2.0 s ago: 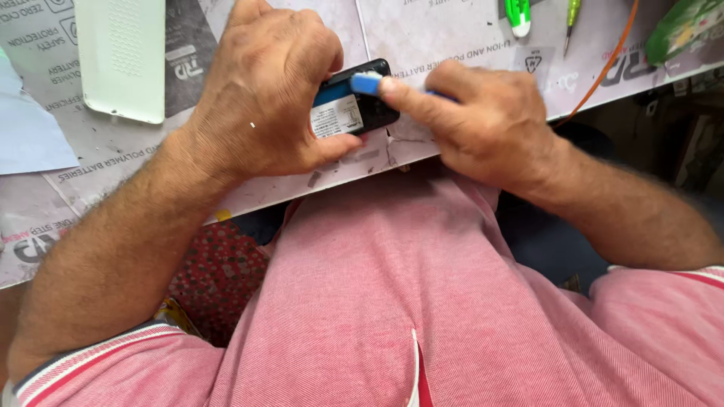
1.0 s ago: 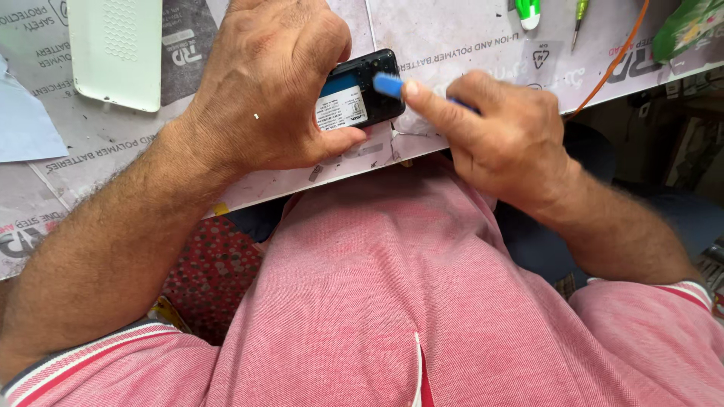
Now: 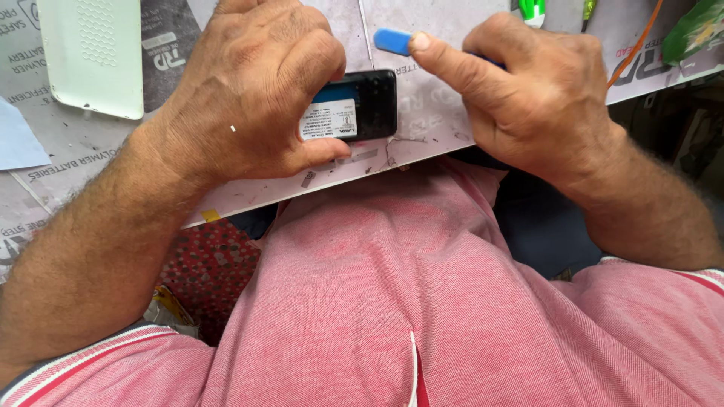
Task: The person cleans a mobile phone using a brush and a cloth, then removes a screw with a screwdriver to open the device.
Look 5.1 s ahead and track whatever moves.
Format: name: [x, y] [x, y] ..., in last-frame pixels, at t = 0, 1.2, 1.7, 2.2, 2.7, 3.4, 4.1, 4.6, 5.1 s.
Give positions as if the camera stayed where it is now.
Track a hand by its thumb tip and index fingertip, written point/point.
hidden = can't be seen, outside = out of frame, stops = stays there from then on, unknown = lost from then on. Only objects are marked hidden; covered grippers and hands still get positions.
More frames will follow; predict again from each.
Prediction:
blue toothbrush: [466, 58] [465, 92] [463, 91] [459, 91] [454, 99] [483, 94] [450, 126] [466, 140] [462, 123]
left hand: [340, 152]/[328, 81] [335, 157]/[325, 96] [336, 160]/[327, 96] [336, 158]/[327, 97] [341, 158]/[336, 94] [337, 155]/[329, 95] stops
right hand: [473, 74]/[420, 47] [456, 115]/[405, 84] [451, 111]/[402, 86] [452, 109]/[401, 85] [442, 113]/[401, 93] [474, 107]/[425, 80] [446, 134]/[396, 117] [448, 158]/[422, 143] [445, 136]/[404, 124]

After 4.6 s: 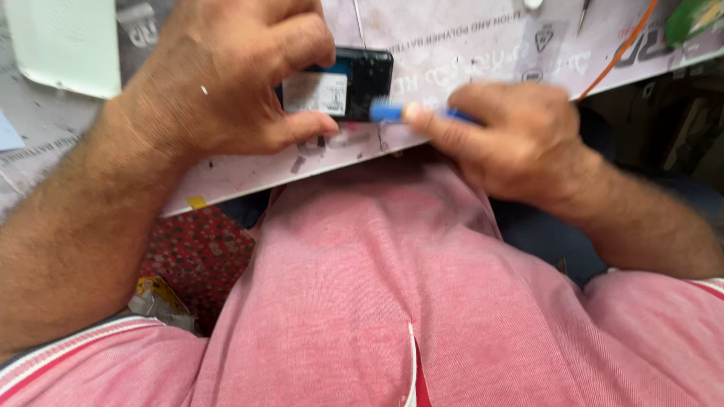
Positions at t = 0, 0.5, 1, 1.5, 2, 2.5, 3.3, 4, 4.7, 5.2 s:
black mobile phone: [321, 86] [323, 85] [319, 81] [305, 79] [310, 62] [308, 75] [315, 71] [320, 74] stops
blue toothbrush: [456, 115] [451, 95] [459, 74] [449, 99] [354, 92] [335, 63] [364, 76] [346, 14] [365, 24] [320, 29]
left hand: [323, 133]/[312, 66] [328, 130]/[316, 67] [331, 128]/[319, 64] [266, 124]/[241, 59] [281, 130]/[226, 22] [284, 132]/[229, 33] [283, 133]/[223, 23] [262, 125]/[227, 33] [267, 121]/[222, 31] [271, 120]/[227, 39]
right hand: [438, 135]/[411, 118] [435, 111]/[393, 95] [460, 96]/[425, 75] [439, 115]/[382, 94] [365, 111]/[303, 90] [346, 89]/[287, 78] [370, 101]/[313, 84] [381, 41]/[328, 39] [379, 52]/[328, 53] [332, 75]/[281, 60]

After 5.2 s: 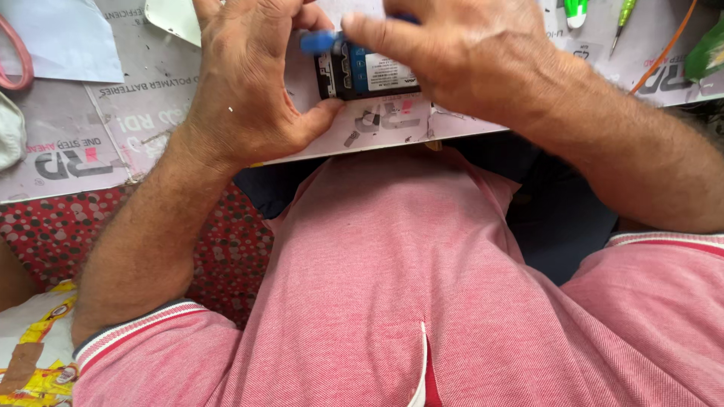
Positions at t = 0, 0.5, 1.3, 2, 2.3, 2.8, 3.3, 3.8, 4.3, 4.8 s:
black mobile phone: [382, 66] [382, 59] [380, 57] [376, 57] [380, 60] [381, 58] [379, 60] [371, 72] [365, 67] [364, 67]
blue toothbrush: [394, 23] [415, 63] [413, 70] [449, 35] [444, 37] [491, 30] [493, 48] [497, 29] [460, 84] [460, 95]
left hand: [331, 103]/[318, 19] [322, 102]/[318, 22] [320, 104]/[307, 6] [328, 105]/[300, 8] [331, 109]/[328, 47] [347, 127]/[328, 34] [350, 120]/[339, 43] [345, 119]/[325, 40] [351, 106]/[313, 29] [355, 105]/[314, 29]
right hand: [395, 65]/[356, 45] [412, 95]/[374, 75] [421, 103]/[390, 76] [458, 52]/[427, 26] [450, 53]/[414, 22] [496, 53]/[468, 28] [491, 67]/[458, 41] [485, 47]/[477, 10] [436, 95]/[434, 55] [430, 102]/[428, 58]

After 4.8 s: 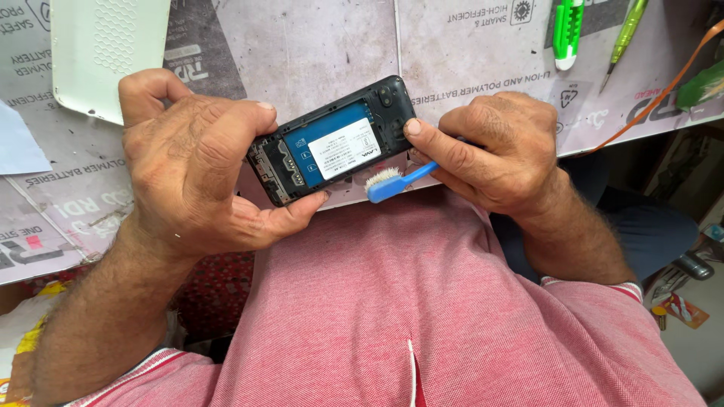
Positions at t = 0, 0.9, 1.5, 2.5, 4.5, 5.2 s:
blue toothbrush: [443, 162] [446, 162] [446, 154] [467, 159] [506, 140] [506, 140]
left hand: [325, 190]/[267, 118] [314, 185]/[290, 121] [314, 192]/[292, 122] [314, 196]/[296, 130] [320, 169]/[344, 104] [319, 178]/[343, 116]
right hand: [410, 160]/[408, 125] [400, 159]/[408, 134] [408, 160]/[413, 130] [443, 122]/[437, 105] outside [615, 43]/[613, 49]

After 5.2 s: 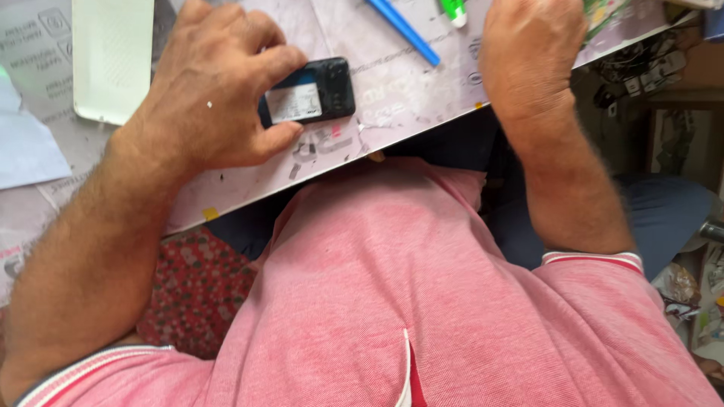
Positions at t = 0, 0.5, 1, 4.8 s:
black mobile phone: [294, 95] [299, 100] [302, 107] [231, 57]
white phone back cover: [113, 51] [113, 51] [113, 51] [437, 30]
yellow-green screwdriver: hidden [428, 40] [410, 32] [453, 36]
left hand: [291, 127]/[298, 66] [297, 133]/[299, 61] [290, 136]/[299, 71] [243, 93]/[237, 18]
right hand: [523, 8]/[523, 13] [418, 58]/[426, 54] [424, 33]/[435, 22] [421, 62]/[466, 9]

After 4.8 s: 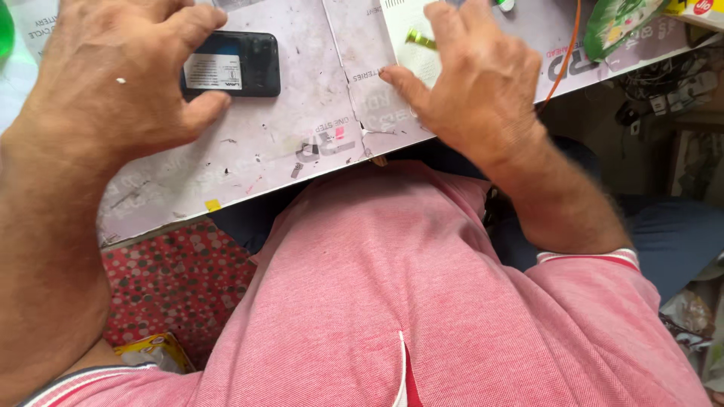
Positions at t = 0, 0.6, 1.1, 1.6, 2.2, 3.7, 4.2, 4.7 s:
white phone back cover: [416, 36] outside [374, 39] outside [396, 9] [395, 85] [378, 45] [398, 46]
left hand: [219, 96]/[210, 24] [292, 81]/outside unknown
right hand: [395, 67]/[438, 14] outside/[405, 0] [415, 5]/[344, 39] outside outside/[368, 9] [435, 33]/[366, 67] [432, 19]/[352, 58] [447, 13]/[361, 43]

